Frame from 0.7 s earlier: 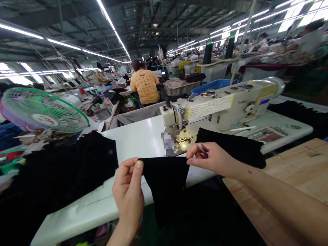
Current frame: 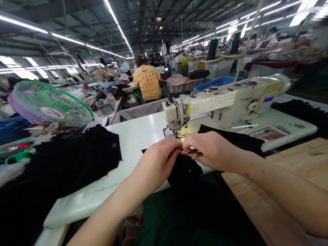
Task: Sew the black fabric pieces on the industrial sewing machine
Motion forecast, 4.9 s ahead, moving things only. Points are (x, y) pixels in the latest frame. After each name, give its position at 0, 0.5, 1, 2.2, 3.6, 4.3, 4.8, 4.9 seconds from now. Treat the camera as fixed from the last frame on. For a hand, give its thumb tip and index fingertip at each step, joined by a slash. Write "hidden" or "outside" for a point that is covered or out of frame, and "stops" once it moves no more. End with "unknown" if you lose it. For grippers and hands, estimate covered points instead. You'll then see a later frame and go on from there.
black fabric piece with label: (182, 172) (174, 173) (174, 175) (176, 167) (172, 163) stops
small metal thread snips: (193, 153) (195, 161) (200, 166) hidden (179, 194) (178, 200) (184, 181) (193, 169)
left hand: (177, 151)/(186, 154) (164, 131)/(165, 135) (170, 144)/(170, 146) (173, 137)/(173, 139) (174, 195)/(170, 195) (165, 194)/(170, 197) (159, 187)/(165, 205) (160, 188)/(169, 199)
right hand: (187, 151)/(188, 155) (183, 168)/(186, 170) (190, 171)/(194, 177) (182, 152)/(178, 148) (176, 185)/(170, 185) (180, 187)/(164, 186) (185, 175)/(175, 167) (191, 170)/(187, 160)

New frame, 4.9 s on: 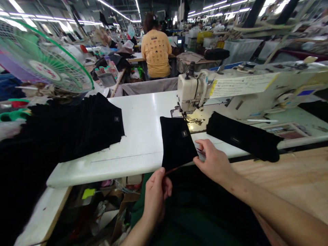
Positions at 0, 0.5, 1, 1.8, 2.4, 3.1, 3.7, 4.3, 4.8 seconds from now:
black fabric piece with label: (177, 143) (179, 143) (180, 139) (176, 127) (174, 118) (170, 109) (165, 107) (164, 124) (142, 121)
small metal thread snips: (200, 154) (209, 153) (210, 152) (202, 164) (194, 142) (193, 145) (192, 147) (194, 146) hidden
left hand: (164, 167)/(171, 178) (168, 169)/(177, 174) (192, 164)/(195, 156) (191, 144)/(193, 137) (187, 136)/(188, 134) (180, 123)/(183, 123) (178, 121)/(180, 115) (154, 114)/(149, 116) (134, 110)/(130, 110)
right hand: (198, 155)/(195, 144) (198, 155)/(203, 166) (198, 156)/(204, 165) (199, 156)/(197, 159) (192, 138)/(190, 139) (187, 126)/(185, 126) (191, 142)/(186, 140) (192, 143)/(188, 141) (193, 147)/(188, 143)

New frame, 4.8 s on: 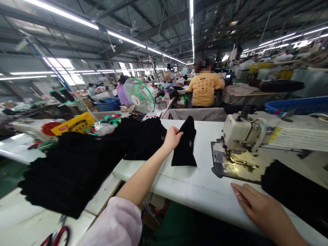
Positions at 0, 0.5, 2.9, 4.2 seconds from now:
black fabric piece with label: (185, 143) (170, 136) (164, 136) (164, 136)
black fabric piece with label: (300, 198) (300, 198) (298, 234) (267, 241)
left hand: (181, 133)/(178, 132) (180, 135)/(175, 123) unknown
right hand: (240, 195)/(233, 187) (255, 189)/(251, 188) unknown

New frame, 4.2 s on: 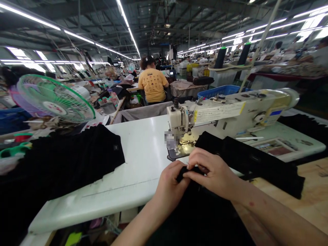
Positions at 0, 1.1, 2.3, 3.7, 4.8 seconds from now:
black fabric piece with label: (197, 198) (196, 201) (177, 185) (178, 181) (178, 180)
small metal thread snips: hidden (208, 172) (215, 159) hidden hidden
left hand: (188, 174)/(191, 178) (183, 170)/(187, 171) (153, 166)/(152, 166) (175, 146)/(175, 148) (175, 142)/(175, 144)
right hand: (186, 172)/(190, 172) (196, 173)/(197, 175) (199, 164)/(199, 166) (184, 163)/(180, 157) (183, 159)/(180, 153)

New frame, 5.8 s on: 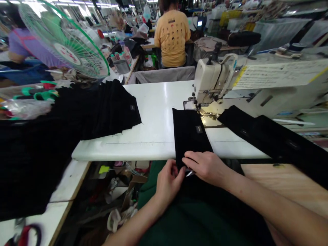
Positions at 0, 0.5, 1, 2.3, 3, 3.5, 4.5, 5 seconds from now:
black fabric piece with label: (191, 138) (188, 135) (190, 136) (192, 137) (194, 132) (194, 128) (188, 108) (187, 103)
small metal thread snips: (190, 173) (192, 169) (192, 174) (221, 150) (223, 145) (218, 158) (210, 143) hidden
left hand: (183, 169)/(178, 170) (181, 162)/(180, 165) (179, 168)/(179, 173) (178, 160)/(185, 175) (200, 161)/(200, 154) (206, 153)/(208, 152) (198, 129)/(204, 123) (197, 127)/(199, 124)
right hand: (189, 164)/(183, 161) (188, 163)/(184, 162) (189, 164)/(181, 159) (213, 154)/(213, 159) (210, 149)/(216, 161) (218, 154)/(211, 149) (207, 137)/(202, 137) (203, 127)/(199, 125)

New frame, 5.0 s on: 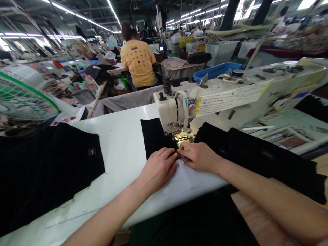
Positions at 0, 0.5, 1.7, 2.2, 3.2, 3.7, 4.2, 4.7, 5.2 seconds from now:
black fabric piece with label: (157, 139) (153, 131) (139, 167) (57, 176) (28, 203) stops
black fabric piece with label: (274, 162) (274, 162) (274, 162) (274, 162) (262, 126) (199, 210) (203, 218) outside outside
small metal thread snips: hidden hidden hidden hidden (300, 140) outside (221, 175) (235, 192) (234, 229)
left hand: (177, 163)/(178, 157) (171, 147)/(174, 145) (131, 150)/(129, 150) (71, 139)/(48, 135) (201, 186)/(202, 186) (197, 190)/(200, 169) (174, 222)/(200, 188) (195, 219)/(204, 198) (178, 200)/(180, 202)
right hand: (183, 158)/(180, 155) (180, 151)/(178, 149) (188, 173)/(181, 168) (189, 170)/(186, 168) (281, 137)/(272, 137) outside (200, 188)/(203, 179) (209, 215)/(207, 201) outside/(214, 225)

